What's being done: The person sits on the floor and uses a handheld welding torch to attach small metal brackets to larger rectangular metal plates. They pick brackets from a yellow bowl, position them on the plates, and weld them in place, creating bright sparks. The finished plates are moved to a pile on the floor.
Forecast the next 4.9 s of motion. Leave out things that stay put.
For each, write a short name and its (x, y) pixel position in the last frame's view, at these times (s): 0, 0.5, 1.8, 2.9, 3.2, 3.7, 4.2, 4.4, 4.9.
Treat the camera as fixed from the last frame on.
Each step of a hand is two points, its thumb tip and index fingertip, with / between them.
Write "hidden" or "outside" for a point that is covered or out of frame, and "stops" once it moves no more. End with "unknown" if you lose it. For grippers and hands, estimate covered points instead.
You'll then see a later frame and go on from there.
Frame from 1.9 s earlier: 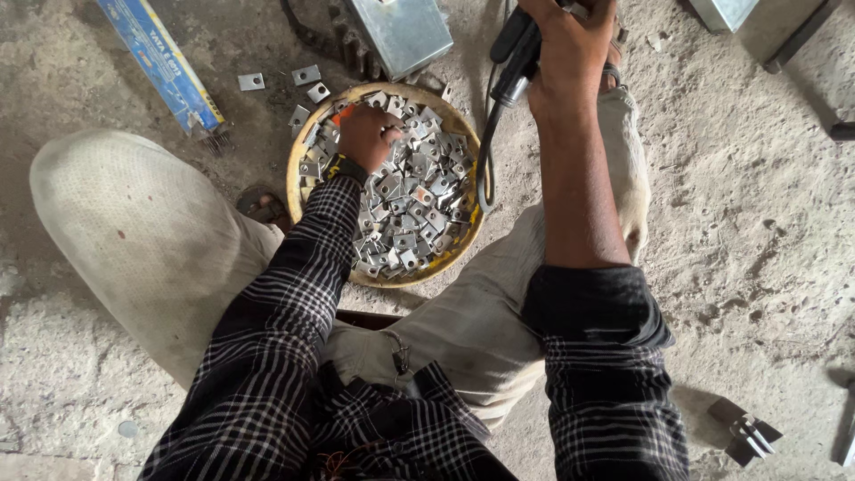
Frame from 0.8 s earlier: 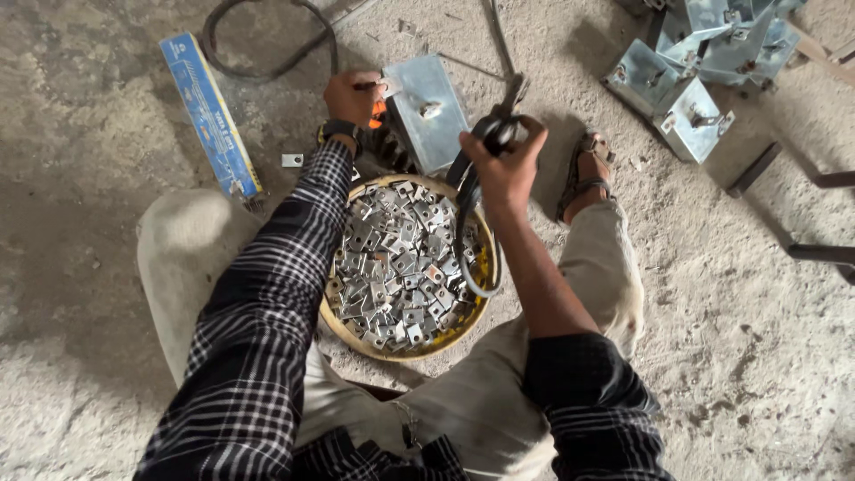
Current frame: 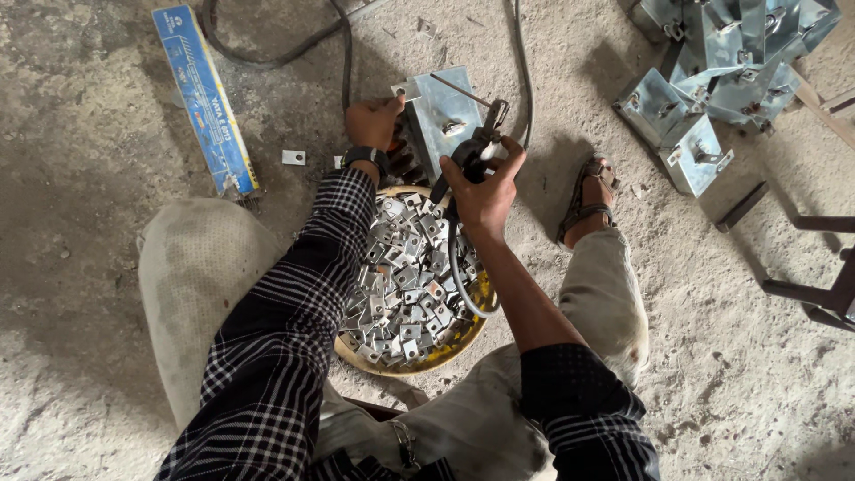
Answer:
black welding electrode holder: (477, 150) (471, 151) (473, 153) (512, 130) (522, 131) (564, 126) (573, 133) (553, 132) (481, 144)
rectangular metal plate with center bolt: (449, 124) (449, 124) (449, 124) (449, 124) (449, 124) (449, 124) (426, 113) (426, 100) (375, 96)
small metal bracket with hole: (406, 90) (405, 90) hidden (406, 88) (409, 84) (412, 83) (424, 59) (458, 110) (427, 85)
left hand: (402, 97)/(396, 104) (401, 96)/(396, 102) (384, 109)/(367, 70) (394, 94)/(391, 98) (393, 86)/(388, 93) (422, 189)/(416, 196) (388, 113)/(364, 122) (399, 73)/(368, 42) (338, 18)/(319, 31)
right hand: (444, 161)/(500, 142) (441, 162)/(495, 143) (445, 167)/(487, 134) (475, 140)/(535, 131) (486, 135)/(546, 128) (533, 115)/(590, 125) (544, 121)/(596, 134) (526, 120)/(579, 131) (445, 156)/(498, 137)

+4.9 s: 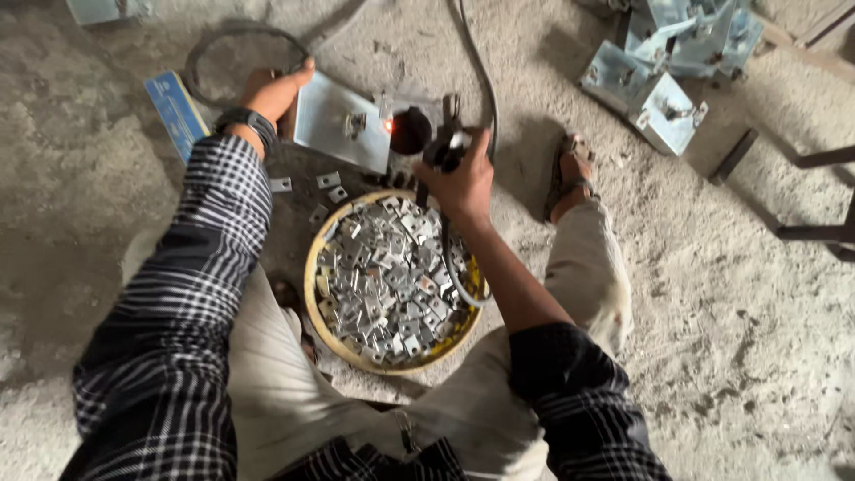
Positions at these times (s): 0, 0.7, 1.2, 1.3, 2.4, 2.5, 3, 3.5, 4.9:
black welding electrode holder: (449, 144) (421, 155) stops
left hand: (309, 67)/(299, 82) (313, 69)/(301, 92) (316, 72)/(306, 98) (316, 74)/(304, 97) (310, 69)/(300, 78) (310, 68)/(300, 79) (312, 69)/(301, 88) (317, 68)/(303, 83) (313, 66)/(297, 90)
right hand: (419, 162)/(462, 134) (398, 185)/(436, 140) (399, 179)/(418, 149) (396, 185)/(420, 152) (391, 181)/(430, 138) (393, 181)/(428, 139) (394, 181)/(428, 136) (394, 181)/(427, 141) (393, 178)/(423, 126)

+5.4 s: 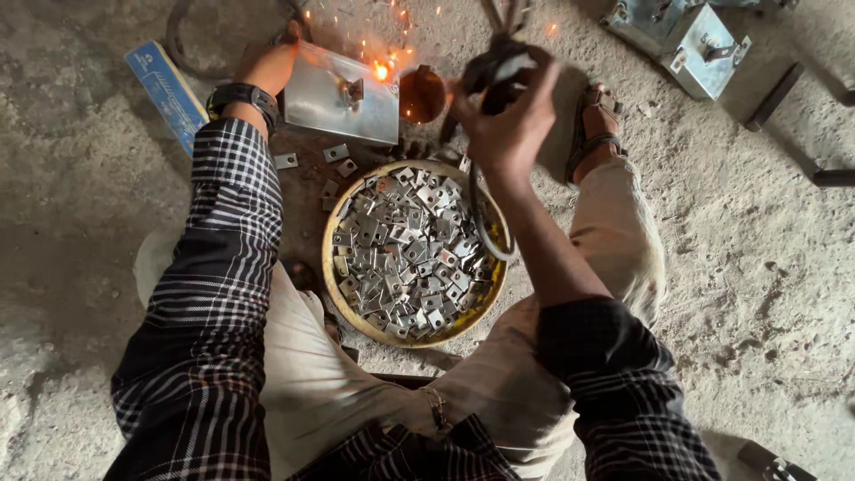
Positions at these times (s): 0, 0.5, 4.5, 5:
black welding electrode holder: (494, 69) (614, 57) hidden (566, 110)
rectangular metal plate with center bolt: (342, 92) (410, 103) (479, 116) (479, 116)
small metal bracket with hole: (383, 60) (459, 70) (514, 152) (514, 152)
left hand: (295, 23)/(284, 49) (389, 48)/(345, 34) (399, 209)/(397, 205) (390, 210)/(386, 202)
right hand: (458, 79)/(515, 54) (582, 39)/(656, 41) unknown

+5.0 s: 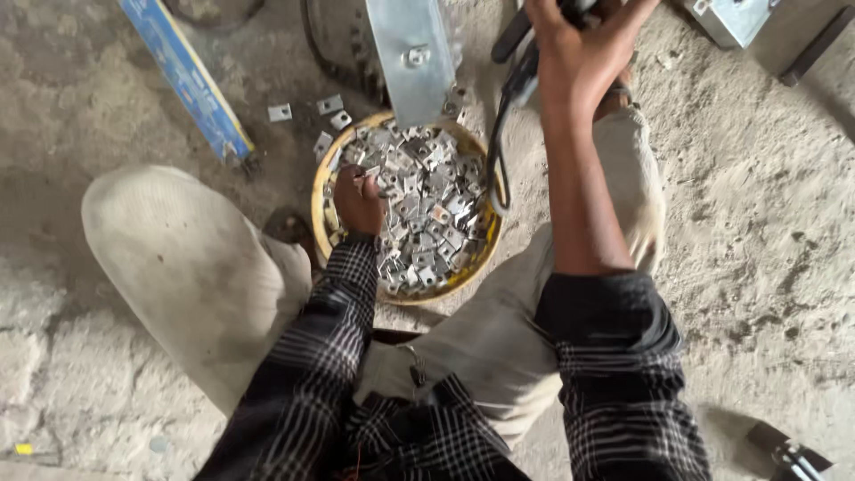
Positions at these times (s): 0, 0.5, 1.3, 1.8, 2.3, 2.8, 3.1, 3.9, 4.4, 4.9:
black welding electrode holder: (537, 43) (533, 53) (528, 52) (524, 52) (515, 55) (511, 59) (513, 60) (511, 61) stops
left hand: (372, 167)/(367, 159) (372, 171)/(365, 165) (392, 170)/(363, 158) (380, 173)/(370, 156) (393, 169)/(381, 147) (386, 159)/(383, 155) (386, 168)/(381, 150) (395, 176)/(382, 163) (394, 183)/(386, 170) (392, 180)/(397, 167)
right hand: outside outside/(572, 23) unknown

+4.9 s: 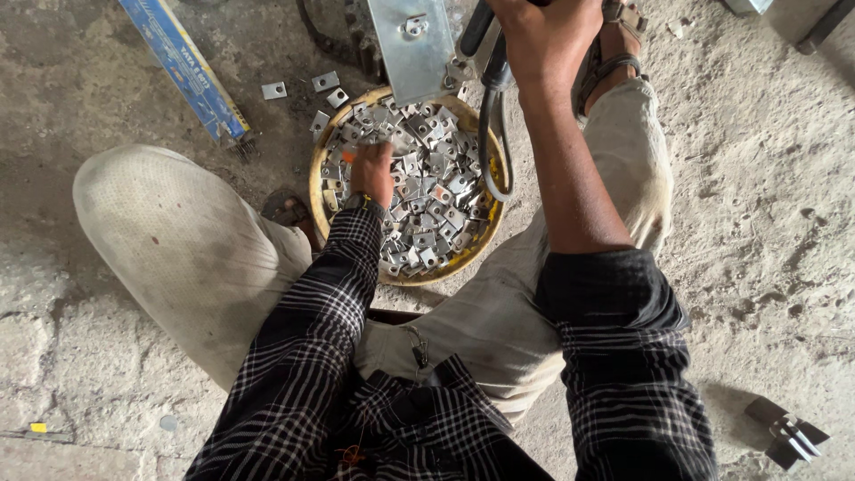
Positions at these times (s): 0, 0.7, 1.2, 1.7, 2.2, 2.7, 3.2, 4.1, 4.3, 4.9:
black welding electrode holder: (504, 37) outside (417, 18) (417, 20) (416, 22) (413, 22) (413, 26) (435, 26) (414, 24) (408, 28)
small metal bracket with hole: (378, 140) outside outside outside outside outside outside outside outside hidden
left hand: (383, 162)/(388, 149) outside outside/(365, 3) outside/(367, 10) outside/(366, 5) outside/(368, 6) outside/(367, 4) outside outside/(367, 1) (364, 2)/(360, 5)
right hand: outside/(529, 4) outside (381, 37)/outside (383, 39)/(440, 1) (381, 42)/(437, 3) (379, 46)/(437, 5) (380, 48)/(435, 11) (416, 26)/(455, 11) (385, 47)/(434, 5) (376, 52)/(418, 2)

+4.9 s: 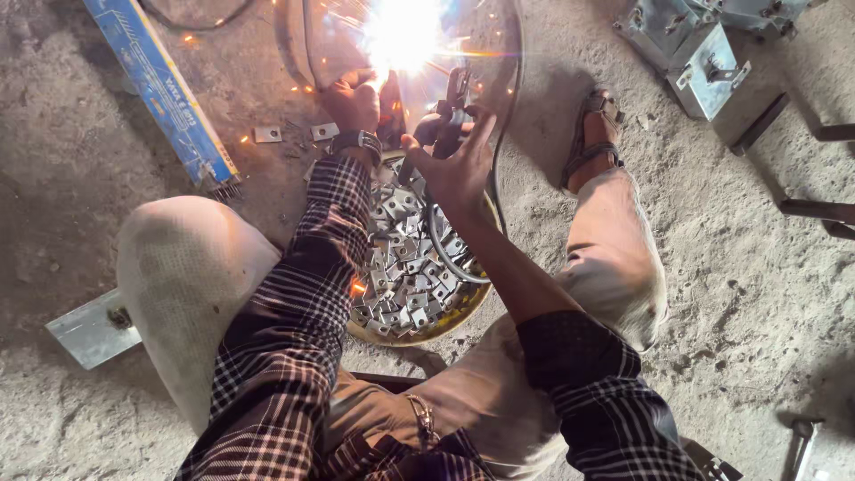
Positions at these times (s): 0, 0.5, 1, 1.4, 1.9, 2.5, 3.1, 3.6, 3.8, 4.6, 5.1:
black welding electrode holder: (445, 123) (443, 124) (446, 123) (475, 112) (480, 104) (513, 102) (448, 136) (428, 141) (428, 140) (426, 141) (432, 137)
rectangular metal plate with center bolt: (427, 95) (427, 95) (427, 95) (427, 95) (427, 95) (420, 73) (332, 91) stops
small metal bracket with hole: hidden hidden hidden hidden hidden (381, 54) (286, 130) (292, 134) stops
left hand: (373, 70)/(368, 71) (369, 81)/(370, 73) (382, 70)/(380, 77) (383, 68)/(379, 78) (372, 117)/(366, 137) (406, 101)/(370, 85) (281, 31)/(258, 46) (287, 26)/(255, 34) (291, 28)/(261, 42) (300, 29)/(258, 36) (296, 28)/(252, 33)
right hand: (409, 138)/(460, 104) (407, 140)/(460, 108) (412, 138)/(461, 105) (434, 118)/(497, 101) (439, 109)/(510, 94) (484, 93)/(551, 96) (410, 149)/(467, 129) (393, 158)/(442, 126) (393, 160)/(442, 125) (391, 162)/(433, 127) (397, 151)/(446, 116)

